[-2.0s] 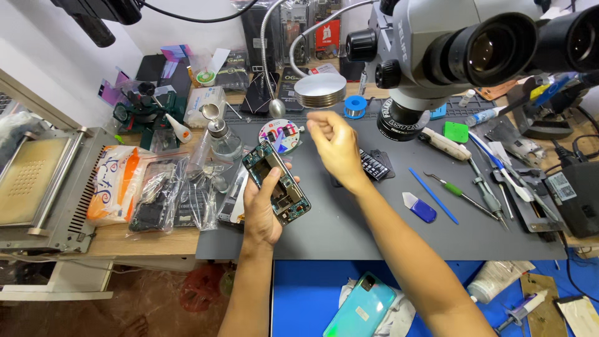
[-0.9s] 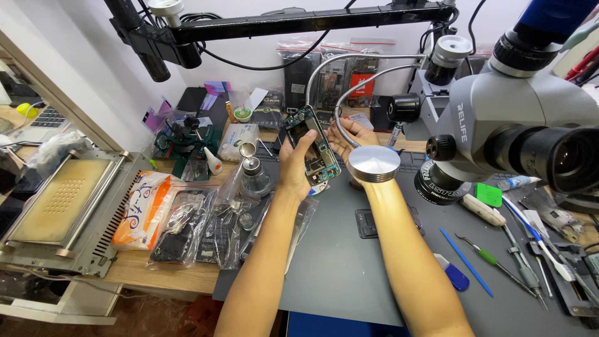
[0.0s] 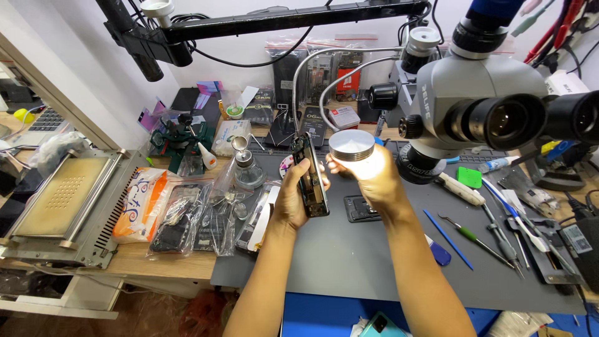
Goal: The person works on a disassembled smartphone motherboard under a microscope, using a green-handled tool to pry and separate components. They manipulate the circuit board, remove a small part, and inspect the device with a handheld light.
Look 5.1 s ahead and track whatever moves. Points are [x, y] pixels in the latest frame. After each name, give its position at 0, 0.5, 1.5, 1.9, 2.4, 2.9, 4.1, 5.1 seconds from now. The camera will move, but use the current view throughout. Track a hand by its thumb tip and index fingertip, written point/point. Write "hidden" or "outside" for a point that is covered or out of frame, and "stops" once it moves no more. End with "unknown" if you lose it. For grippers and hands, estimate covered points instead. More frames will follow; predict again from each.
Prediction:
opened smartphone chassis: [311, 175] [317, 167] [312, 165] [315, 164] [312, 164] [304, 188] [344, 239] [348, 244]
teal phone motherboard: [316, 175] [325, 166] [322, 162] [324, 161] [322, 161] [314, 183] [355, 239] [359, 244]
left hand: [308, 161]/[313, 163] [316, 150]/[323, 151] [314, 147]/[315, 142] [318, 148]/[312, 143] [314, 147]/[305, 142] [313, 172]/[305, 169] [352, 224]/[343, 220] [359, 228]/[350, 225]
right hand: [330, 157]/[334, 153] [329, 154]/[338, 148] [333, 152]/[340, 145] [332, 155]/[344, 144] [328, 155]/[338, 144] [338, 167]/[338, 159] [361, 237]/[362, 237] [365, 239]/[362, 237]

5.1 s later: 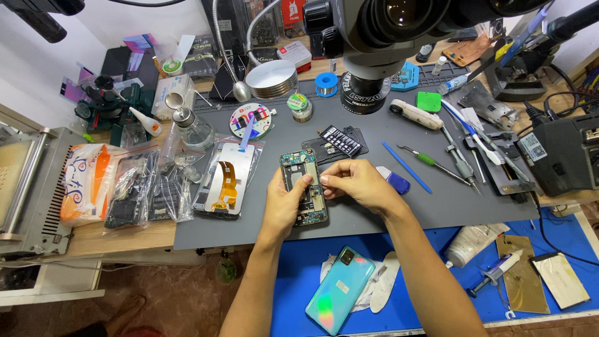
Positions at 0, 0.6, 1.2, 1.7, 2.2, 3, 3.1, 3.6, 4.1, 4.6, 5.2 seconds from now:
opened smartphone chassis: [303, 188] [296, 185] [298, 180] [300, 182] [296, 180] [281, 170] [282, 170] [284, 169] [287, 170] [283, 170] [272, 179]
teal phone motherboard: [314, 186] [306, 181] [289, 157] [290, 159] [305, 173] [290, 163] [291, 163] [292, 161] [294, 163] [292, 163] [282, 170]
left hand: [312, 170]/[304, 169] [288, 170]/[292, 166] [280, 167]/[298, 160] [280, 169]/[300, 163] [267, 168]/[291, 154] [297, 182]/[288, 158] [298, 182]/[289, 157] [301, 181]/[298, 158] [303, 183]/[298, 158] [299, 182]/[294, 158] [294, 170]/[287, 163]
right hand: [322, 180]/[320, 179] [331, 146]/[329, 141] [298, 164]/[305, 157] [301, 164]/[310, 159] [324, 160]/[320, 158] [319, 182]/[316, 176] [317, 182]/[313, 178] [315, 180]/[315, 180] [314, 181]/[316, 182] [317, 176]/[312, 177] [300, 190]/[301, 187]

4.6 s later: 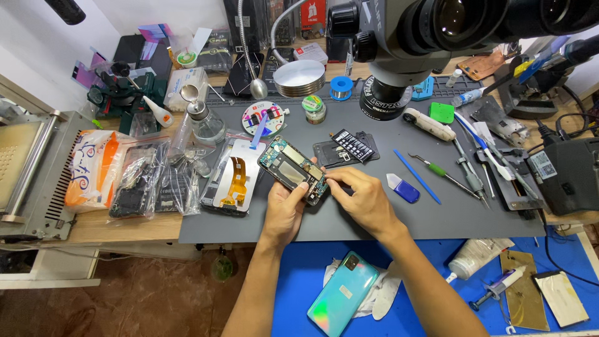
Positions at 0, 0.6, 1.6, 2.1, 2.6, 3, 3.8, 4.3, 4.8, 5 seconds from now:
opened smartphone chassis: [295, 170] [283, 178] [294, 175] [295, 176] [298, 177] [325, 196] [326, 203] stops
teal phone motherboard: [304, 164] [294, 170] [304, 168] [304, 169] [298, 162] [336, 200] [337, 207] stops
left hand: [310, 184]/[306, 159] [307, 171]/[299, 164] [306, 174]/[306, 164] [304, 177]/[304, 165] [306, 178]/[307, 169] [338, 203]/[340, 183] [331, 208]/[336, 185] stops
right hand: [330, 179]/[324, 179] [312, 191]/[313, 189] [327, 182]/[326, 178] [315, 180]/[318, 177] [304, 168]/[305, 163] [323, 163]/[316, 160] [322, 174]/[320, 163] stops

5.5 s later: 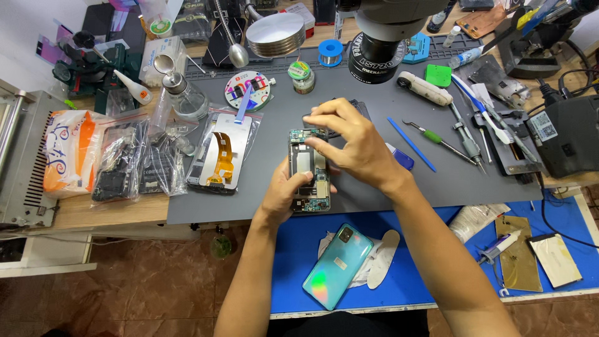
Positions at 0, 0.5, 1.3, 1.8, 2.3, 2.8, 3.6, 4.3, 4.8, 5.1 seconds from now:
opened smartphone chassis: [310, 171] [281, 164] [245, 116] [214, 56] [218, 46] [223, 46] [218, 46] [216, 50] [225, 81] [261, 127]
teal phone motherboard: [321, 175] [278, 162] [254, 107] [223, 47] [224, 39] [230, 40] [227, 38] [226, 41] [237, 73] [272, 122]
left hand: [316, 174]/[321, 155] [279, 163]/[291, 171] [260, 115]/[253, 100] [231, 62]/[220, 41] [229, 51]/[222, 35] [235, 50]/[235, 37] [235, 48]/[223, 33] [233, 49]/[216, 35] [242, 80]/[224, 65] [282, 136]/[267, 120]
right hand: [310, 140]/[306, 124] [310, 192]/[305, 192] [304, 102]/[299, 91] [250, 27]/[254, 25] [262, 49]/[256, 37] [271, 48]/[267, 40] [264, 44]/[262, 42] [257, 38]/[256, 44] [271, 90]/[268, 94] [297, 148]/[292, 151]

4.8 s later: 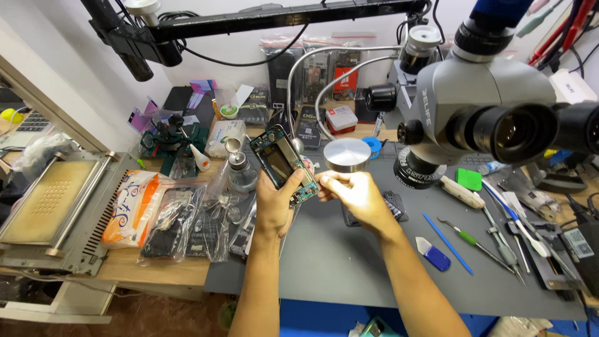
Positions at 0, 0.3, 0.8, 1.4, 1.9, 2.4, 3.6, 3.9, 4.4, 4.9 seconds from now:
opened smartphone chassis: [285, 167] [309, 209] [339, 238] [339, 239] [332, 235] [328, 234] [310, 233] stops
teal phone motherboard: [296, 162] [319, 205] [348, 235] [349, 236] [342, 231] [337, 230] [318, 225] [319, 225] [321, 225] [326, 223]
small square phone component: hidden hidden hidden hidden [354, 246] [363, 228] [360, 211] stops
left hand: [300, 169]/[285, 154] [327, 220]/[313, 202] [355, 249]/[340, 231] [354, 248]/[340, 230] [347, 243]/[332, 227] [346, 241]/[329, 227] [330, 229]/[313, 217] [326, 232]/[317, 217] [324, 232]/[317, 216] [325, 231]/[310, 210]
right hand: [323, 179]/[318, 181] [340, 232]/[334, 234] [365, 262]/[367, 265] [366, 256]/[360, 257] [359, 249]/[357, 250] [370, 233]/[369, 235] [334, 240]/[335, 238] [336, 238]/[337, 240] [337, 235]/[340, 242] [345, 231]/[347, 236]

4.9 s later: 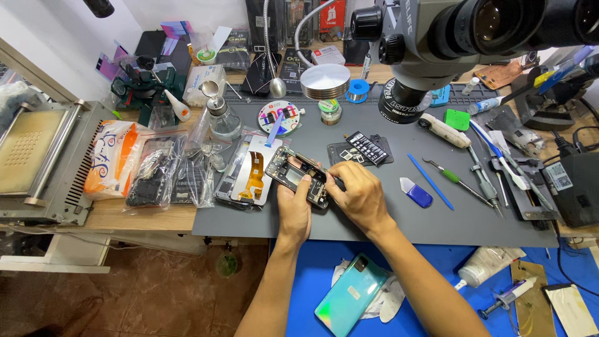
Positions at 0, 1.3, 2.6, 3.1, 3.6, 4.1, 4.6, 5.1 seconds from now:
teal phone motherboard: [310, 165] [347, 156] [334, 177] [321, 170] [330, 157] [335, 163] [332, 164] [336, 172]
left hand: [310, 175]/[295, 156] [301, 161]/[283, 150] [336, 176]/[341, 167] [314, 171]/[314, 156] [325, 165]/[320, 151] [340, 166]/[341, 161] [327, 167]/[329, 156] [314, 162]/[333, 158]
right hand: [329, 173]/[331, 177] [354, 165]/[351, 165] [356, 179]/[354, 174] [367, 178]/[373, 161] [356, 167]/[361, 142] [355, 168]/[362, 140] [361, 171]/[372, 143] [361, 175]/[358, 170]

